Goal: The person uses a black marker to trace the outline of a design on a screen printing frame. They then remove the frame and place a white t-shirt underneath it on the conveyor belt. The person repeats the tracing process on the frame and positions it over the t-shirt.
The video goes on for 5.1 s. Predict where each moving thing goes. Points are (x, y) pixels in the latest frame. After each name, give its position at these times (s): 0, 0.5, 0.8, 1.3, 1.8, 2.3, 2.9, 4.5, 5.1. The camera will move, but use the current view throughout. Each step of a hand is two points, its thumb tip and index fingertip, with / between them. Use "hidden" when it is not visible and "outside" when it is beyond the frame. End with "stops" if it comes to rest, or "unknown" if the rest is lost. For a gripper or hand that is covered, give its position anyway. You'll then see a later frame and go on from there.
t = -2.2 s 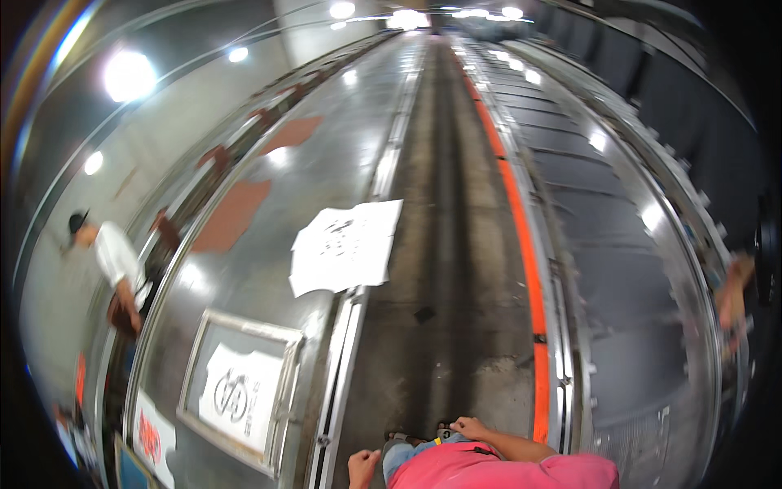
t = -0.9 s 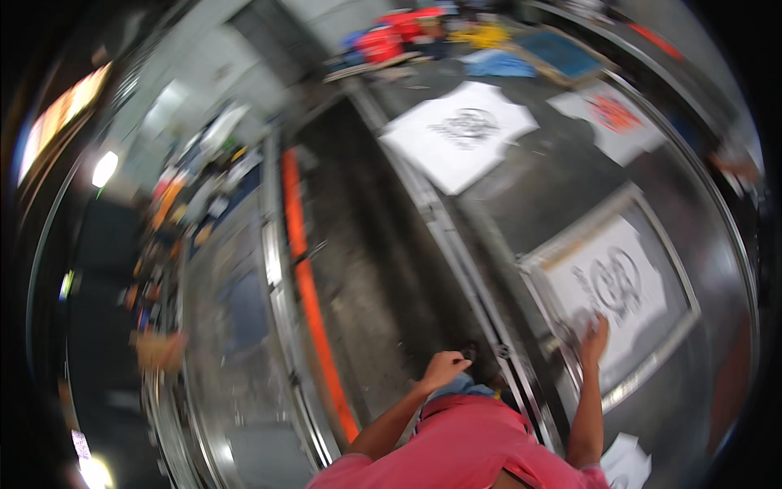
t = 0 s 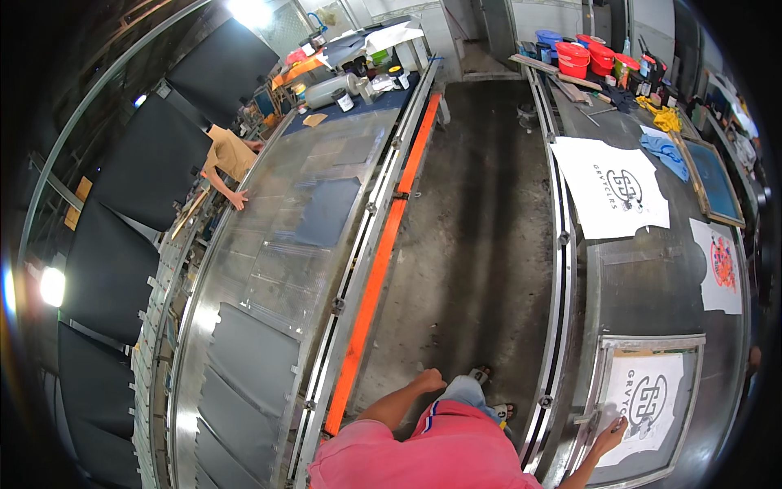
black marker pen: (617, 425) (598, 375) (551, 284) (549, 174) (525, 130) (495, 109) (450, 93) (404, 111) (406, 116)
left hand: (447, 384)/(437, 385) (441, 339)/(433, 337) (436, 292)/(428, 297) (438, 307)/(434, 312) (451, 244)/(446, 247) (452, 165)/(449, 172) (460, 192)/(458, 198) (503, 125)/(478, 131) (511, 141)/(496, 147)
right hand: (620, 419)/(625, 416) (601, 362)/(605, 357) (549, 268)/(548, 266) (542, 165)/(538, 169) (519, 124)/(515, 127) (488, 105)/(487, 110) (444, 95)/(444, 99) (402, 114)/(399, 115) (406, 115)/(401, 114)

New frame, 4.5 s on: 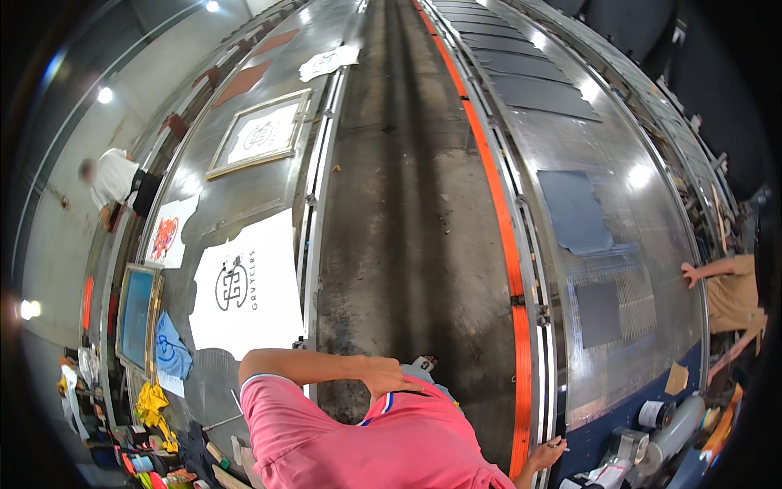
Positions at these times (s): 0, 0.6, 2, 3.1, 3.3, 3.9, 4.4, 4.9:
left hand: (379, 401)/(422, 387) (369, 382)/(394, 375) (388, 368)/(404, 363) (383, 366)/(406, 362) (382, 366)/(406, 363) (379, 367)/(407, 364) (376, 365)/(407, 363) (370, 362)/(404, 360)
right hand: (560, 437)/(564, 439) (554, 438)/(561, 439) (547, 438)/(547, 441) (546, 437)/(554, 439) stops

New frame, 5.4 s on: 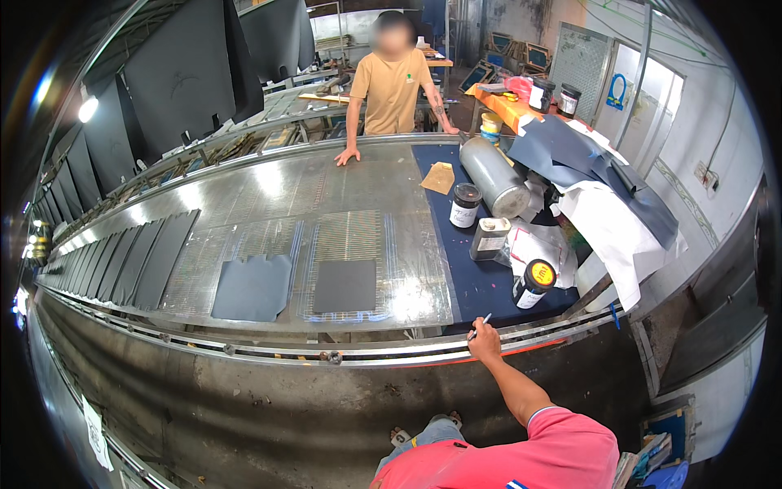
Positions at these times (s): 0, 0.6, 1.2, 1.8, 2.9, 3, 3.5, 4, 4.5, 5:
left hand: outside/(375, 479) outside/(376, 479) outside/(377, 480) outside/(377, 482) outside/(377, 482) outside/(376, 482) outside/(378, 486) outside outside (369, 467)/(369, 436)

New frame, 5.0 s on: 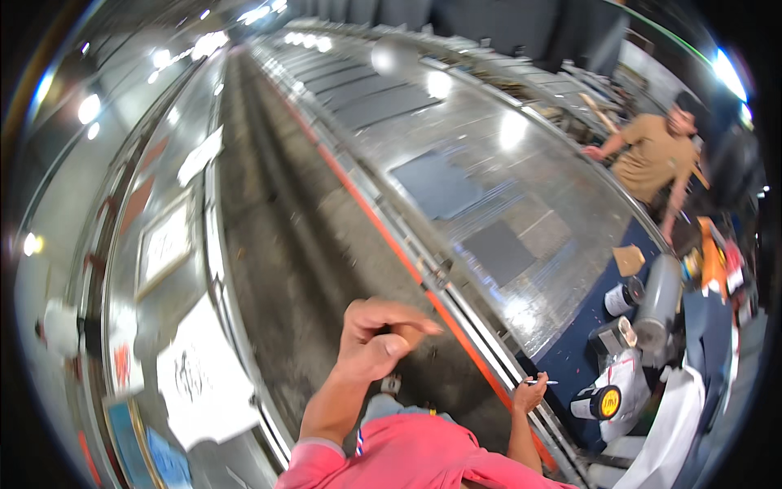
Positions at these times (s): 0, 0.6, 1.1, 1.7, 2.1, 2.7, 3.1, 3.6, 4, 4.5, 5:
black marker pen: (540, 383) (553, 379) (422, 311) (353, 232) (267, 183) (215, 167) (158, 215) (143, 269) stops
left hand: (404, 345)/(430, 330) outside (351, 315)/(359, 313) (294, 256)/(298, 252) (252, 217)/(255, 217) (192, 231)/(185, 224) (178, 257)/(169, 256) stops
right hand: (533, 378)/(543, 373) (542, 370)/(547, 365) (421, 309)/(418, 300) (346, 227)/(345, 236) (262, 185)/(263, 187) (212, 171)/(212, 172) (158, 218)/(160, 219) (145, 272)/(145, 272) stops

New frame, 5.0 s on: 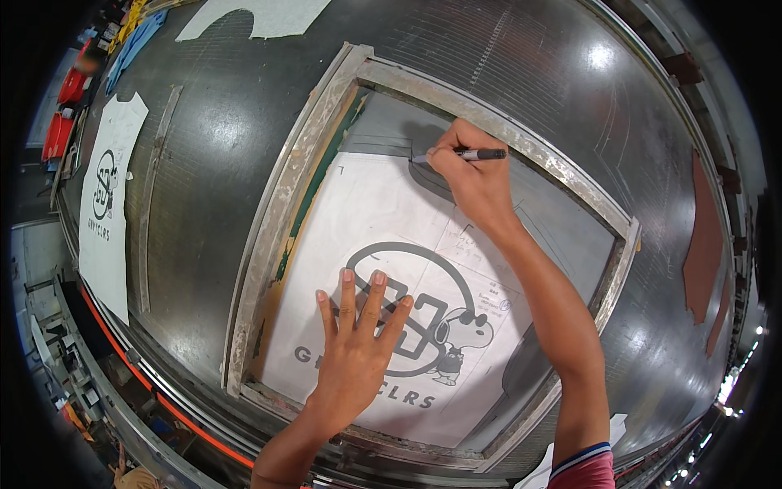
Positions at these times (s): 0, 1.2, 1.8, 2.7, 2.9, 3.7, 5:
black marker pen: (461, 155) (464, 155) (472, 157) (472, 155) (475, 156) (473, 159) (597, 244)
left hand: (363, 336)/(404, 304) (368, 335)/(403, 303) (362, 336)/(402, 304) (364, 335)/(398, 307) (360, 337)/(397, 306) (352, 341)/(395, 307) (340, 322)/(392, 288)
right hand: (436, 154)/(447, 161) (442, 164)/(455, 168) (450, 167)/(465, 168) (450, 171)/(470, 167) (454, 173)/(474, 170) (461, 179)/(480, 172) (580, 241)/(582, 237)

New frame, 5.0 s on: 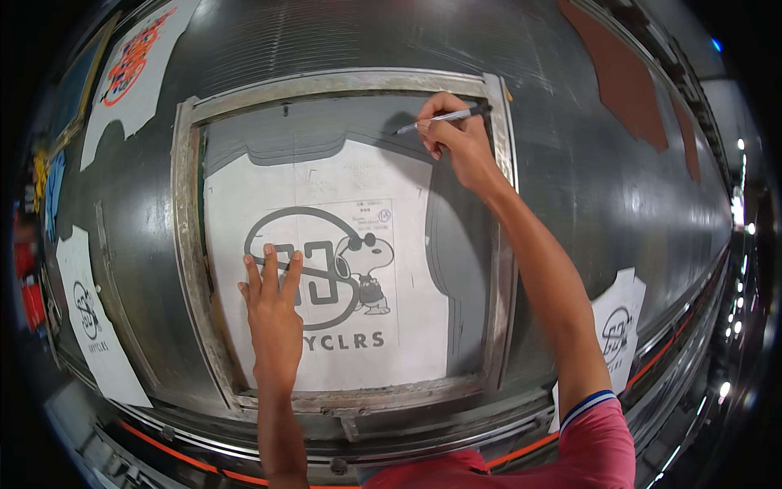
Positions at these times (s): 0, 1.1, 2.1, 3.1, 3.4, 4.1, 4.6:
black marker pen: (442, 119) (366, 104) (369, 105) (388, 105) stops
right hand: (420, 126)/(424, 122) (353, 119)/(371, 116) (356, 122)/(374, 117) (373, 119)/(389, 119) (371, 123)/(387, 123) (374, 125)/(392, 120) (375, 126)/(394, 120)

